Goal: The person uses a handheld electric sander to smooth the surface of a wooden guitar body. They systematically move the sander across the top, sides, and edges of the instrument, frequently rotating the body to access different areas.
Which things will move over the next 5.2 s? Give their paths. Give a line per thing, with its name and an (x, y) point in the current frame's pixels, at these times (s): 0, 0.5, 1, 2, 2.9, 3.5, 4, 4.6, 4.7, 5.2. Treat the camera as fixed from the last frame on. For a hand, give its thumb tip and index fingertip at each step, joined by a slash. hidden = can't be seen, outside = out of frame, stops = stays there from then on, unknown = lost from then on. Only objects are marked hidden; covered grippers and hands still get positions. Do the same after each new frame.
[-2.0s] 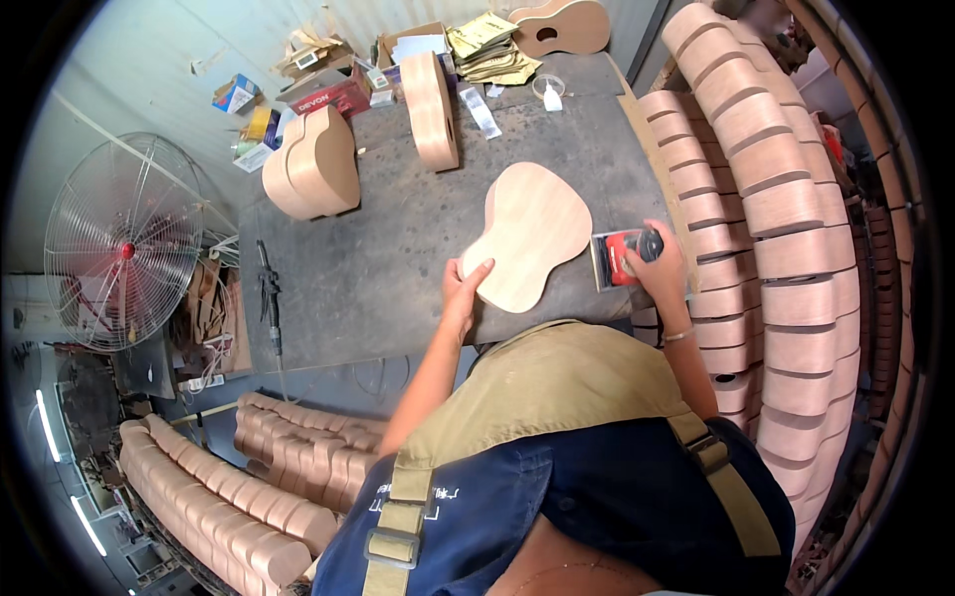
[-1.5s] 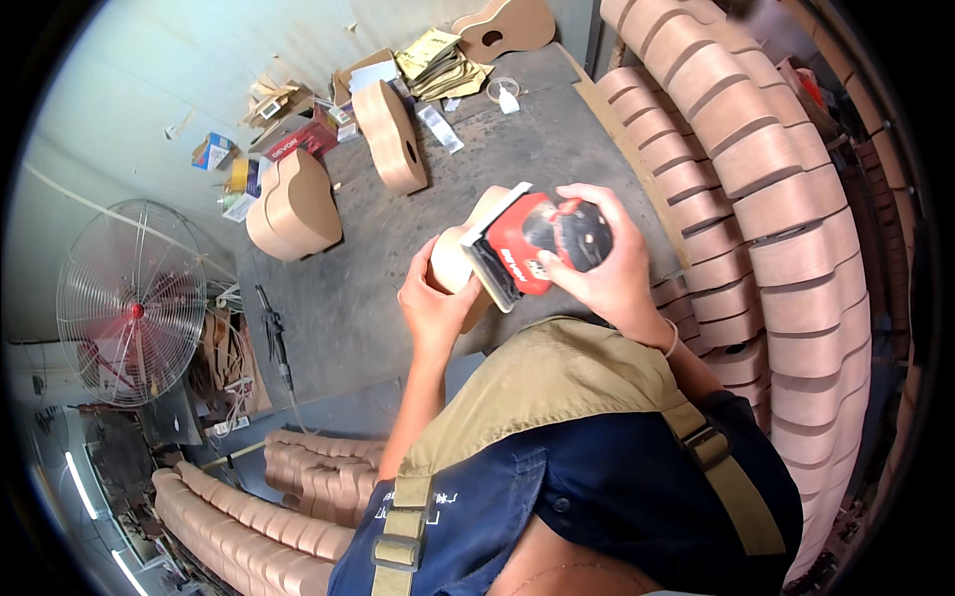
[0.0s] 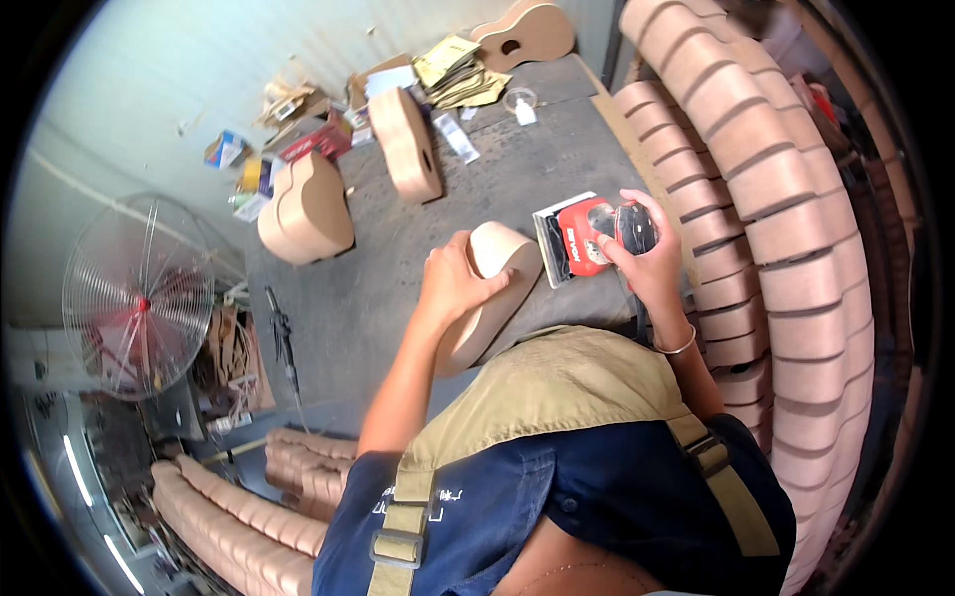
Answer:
red and black electric sander: (591, 238) (586, 226) (537, 259) (545, 256) (597, 274) (615, 292) (600, 269) (586, 263) (581, 258) (538, 234)
light wooden guitar body: (491, 291) (497, 245) (462, 279) (450, 315) (339, 183) (340, 192) stops
light wooden guitar body: (406, 145) (406, 145) (406, 145) (406, 145) (406, 145) (403, 142) (444, 289) (493, 318) stops
left hand: (508, 276)/(478, 246) (490, 300)/(455, 258) (490, 272)/(442, 240) (441, 335)/(389, 311) (344, 185)/(308, 184) (443, 179)/(390, 183) (374, 252)/(381, 251) (472, 274)/(451, 244) (478, 275)/(460, 241) (491, 274)/(478, 242)
right hand: (603, 238)/(623, 195) (593, 242)/(616, 193) (550, 272)/(561, 212) (548, 247)/(559, 216) (607, 273)/(619, 238) (625, 293)/(645, 259) (615, 264)/(637, 234) (607, 251)/(612, 243) (602, 248)/(608, 242) (555, 220)/(564, 215)

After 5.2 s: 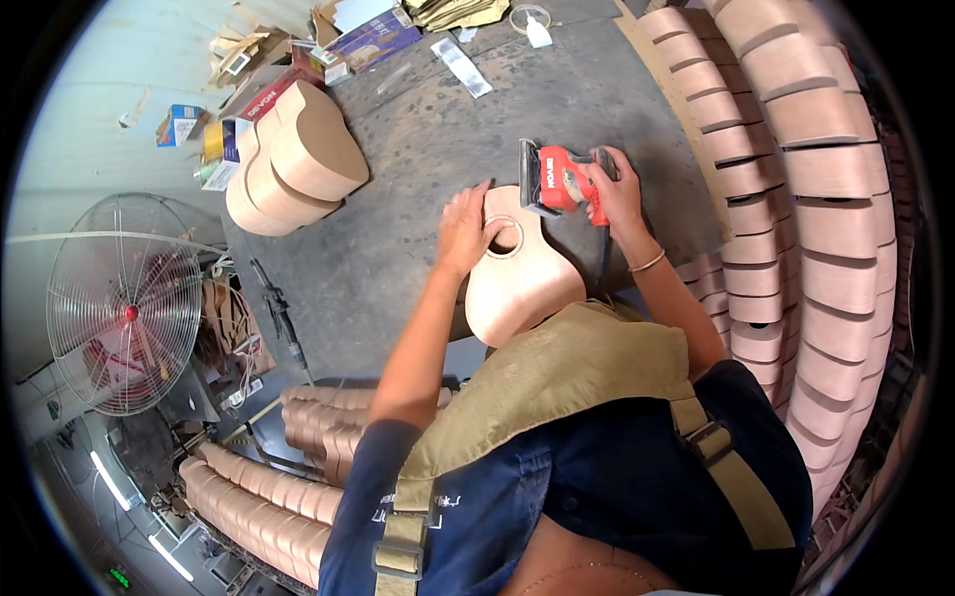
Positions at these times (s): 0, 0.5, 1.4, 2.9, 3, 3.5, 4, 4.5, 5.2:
red and black electric sander: (561, 177) (477, 157) (506, 149) (548, 172) (513, 151) (566, 182) (530, 153) (539, 161) (569, 213)
right hand: (583, 163)/(590, 155) (480, 143)/(484, 111) (516, 140)/(530, 112) (551, 174)/(581, 152) (522, 146)/(546, 120) (591, 180)/(603, 169) (551, 137)/(561, 118) (557, 151)/(570, 134) (586, 209)/(600, 181)

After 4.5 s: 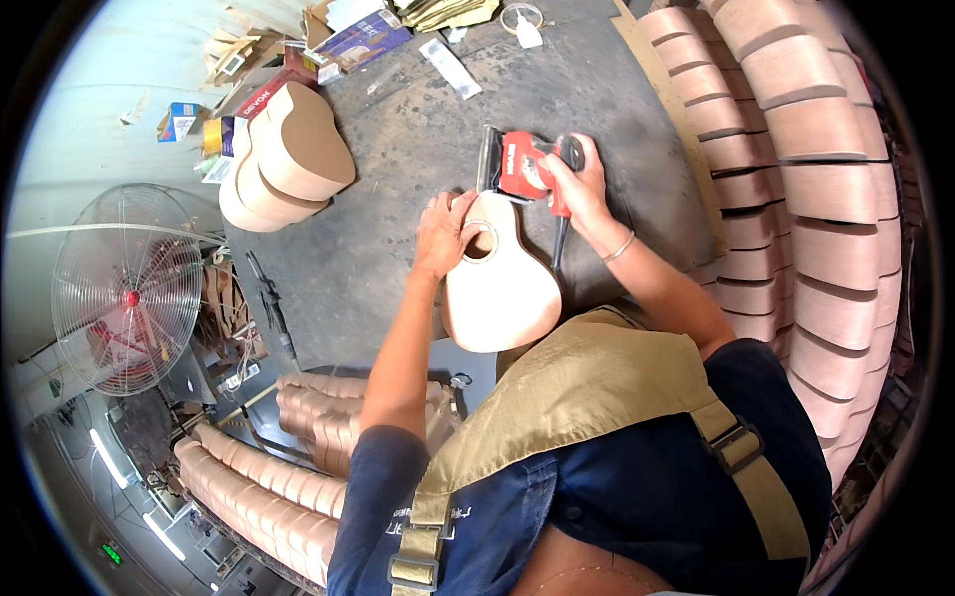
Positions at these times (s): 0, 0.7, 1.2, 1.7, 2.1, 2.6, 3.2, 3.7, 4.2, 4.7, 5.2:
red and black electric sander: (524, 165) (550, 220) (600, 268) (574, 303) (573, 230) (512, 203) (452, 210) (501, 198) (496, 196) (491, 197) (512, 192)
light wooden guitar body: (495, 277) (499, 268) (496, 263) (484, 261) (484, 265) (487, 277) (490, 279) (488, 281) stops
left hand: (485, 226)/(472, 193) (484, 213)/(478, 178) (466, 212)/(445, 181) (433, 239)/(401, 227) (433, 243)/(402, 232) (434, 251)/(405, 239) stops
right hand: (541, 156)/(557, 138) (567, 217)/(584, 189) (611, 275)/(642, 260) (583, 315)/(614, 301) (585, 234)/(622, 215) (525, 201)/(537, 156) (461, 204)/(441, 167) (509, 182)/(500, 142) (511, 186)/(507, 147) (502, 191)/(496, 152) (528, 182)/(529, 146)

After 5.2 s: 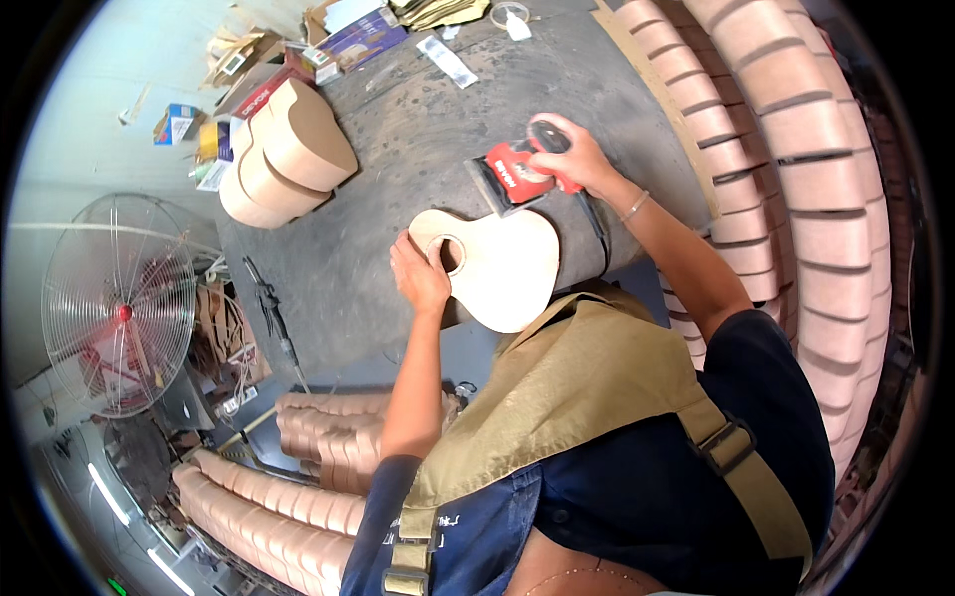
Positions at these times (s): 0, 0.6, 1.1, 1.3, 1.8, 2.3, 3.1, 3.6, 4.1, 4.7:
red and black electric sander: (516, 170) (590, 277) (586, 219) (555, 194) (417, 184) (546, 182) (464, 165) (543, 173) (419, 173) (563, 187)
left hand: (436, 240)/(405, 232) (436, 270)/(390, 261) (496, 290)/(484, 233) stops
right hand: (531, 158)/(529, 125) (605, 284)/(627, 257) (602, 221)/(618, 193) (573, 189)/(584, 159) (416, 189)/(395, 148) (559, 185)/(580, 149) (468, 169)/(470, 119) (557, 166)/(573, 137) (418, 167)/(410, 130) (580, 186)/(603, 164)

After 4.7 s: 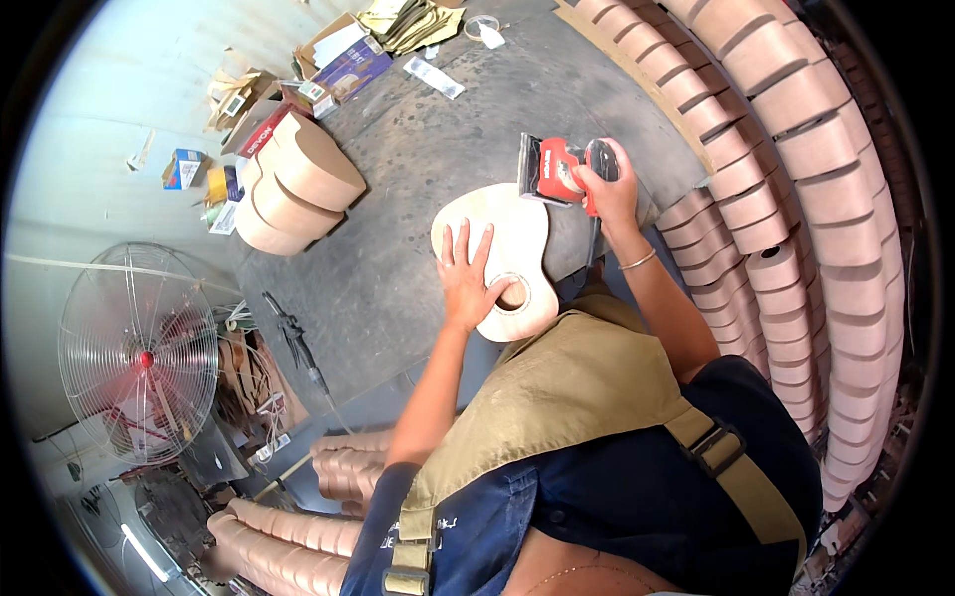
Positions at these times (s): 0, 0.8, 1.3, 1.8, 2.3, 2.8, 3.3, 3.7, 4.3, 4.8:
red and black electric sander: (561, 170) (530, 199) (581, 228) (577, 223) (515, 187) (581, 219) (567, 189) (518, 152) (484, 183) (483, 180)
light wooden guitar body: (497, 259) (476, 239) (474, 240) (472, 238) (470, 241) (469, 240) (472, 238) (475, 225) (458, 246) (429, 260)
left hand: (514, 280)/(488, 229) (499, 250)/(461, 221) (497, 247)/(460, 224) (493, 245)/(454, 226) (492, 247)/(454, 228) (491, 247)/(453, 227) (499, 241)/(458, 223) (510, 221)/(475, 203) (484, 240)/(441, 235) (441, 291)/(417, 249)
right hand: (577, 164)/(593, 142) (541, 200)/(546, 161) (591, 237)/(616, 212) (590, 233)/(615, 207) (525, 179)/(532, 144) (605, 222)/(619, 201) (590, 185)/(599, 160) (510, 123)/(518, 108) (493, 170)/(479, 136) (489, 193)/(490, 143)

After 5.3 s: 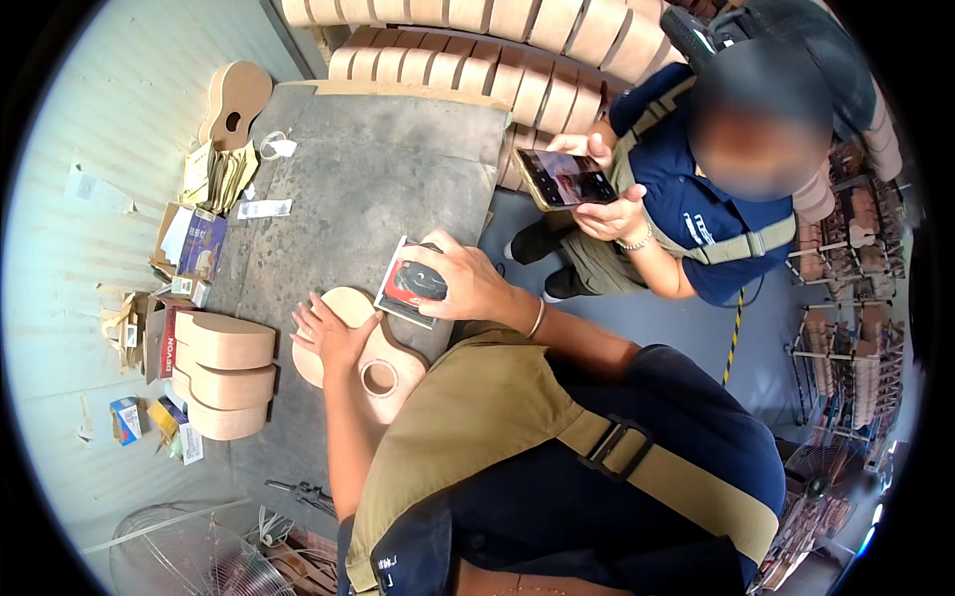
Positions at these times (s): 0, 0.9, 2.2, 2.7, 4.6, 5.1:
red and black electric sander: (413, 282) (429, 290) (397, 280) (367, 295) (404, 262) (335, 347)
light wooden guitar body: (360, 353) (360, 358) (369, 350) (354, 344) (345, 398) (323, 383)
left hand: (380, 318)/(309, 297) (368, 304)/(316, 297) (398, 400)/(399, 410) (371, 392)/(367, 398) (361, 434)/(310, 422) (359, 392)/(305, 367)
right hand: (423, 302)/(402, 256) (422, 296)/(416, 257) (403, 269)/(391, 231) (376, 292)/(352, 250) (421, 254)/(409, 212) (358, 327)/(294, 300)

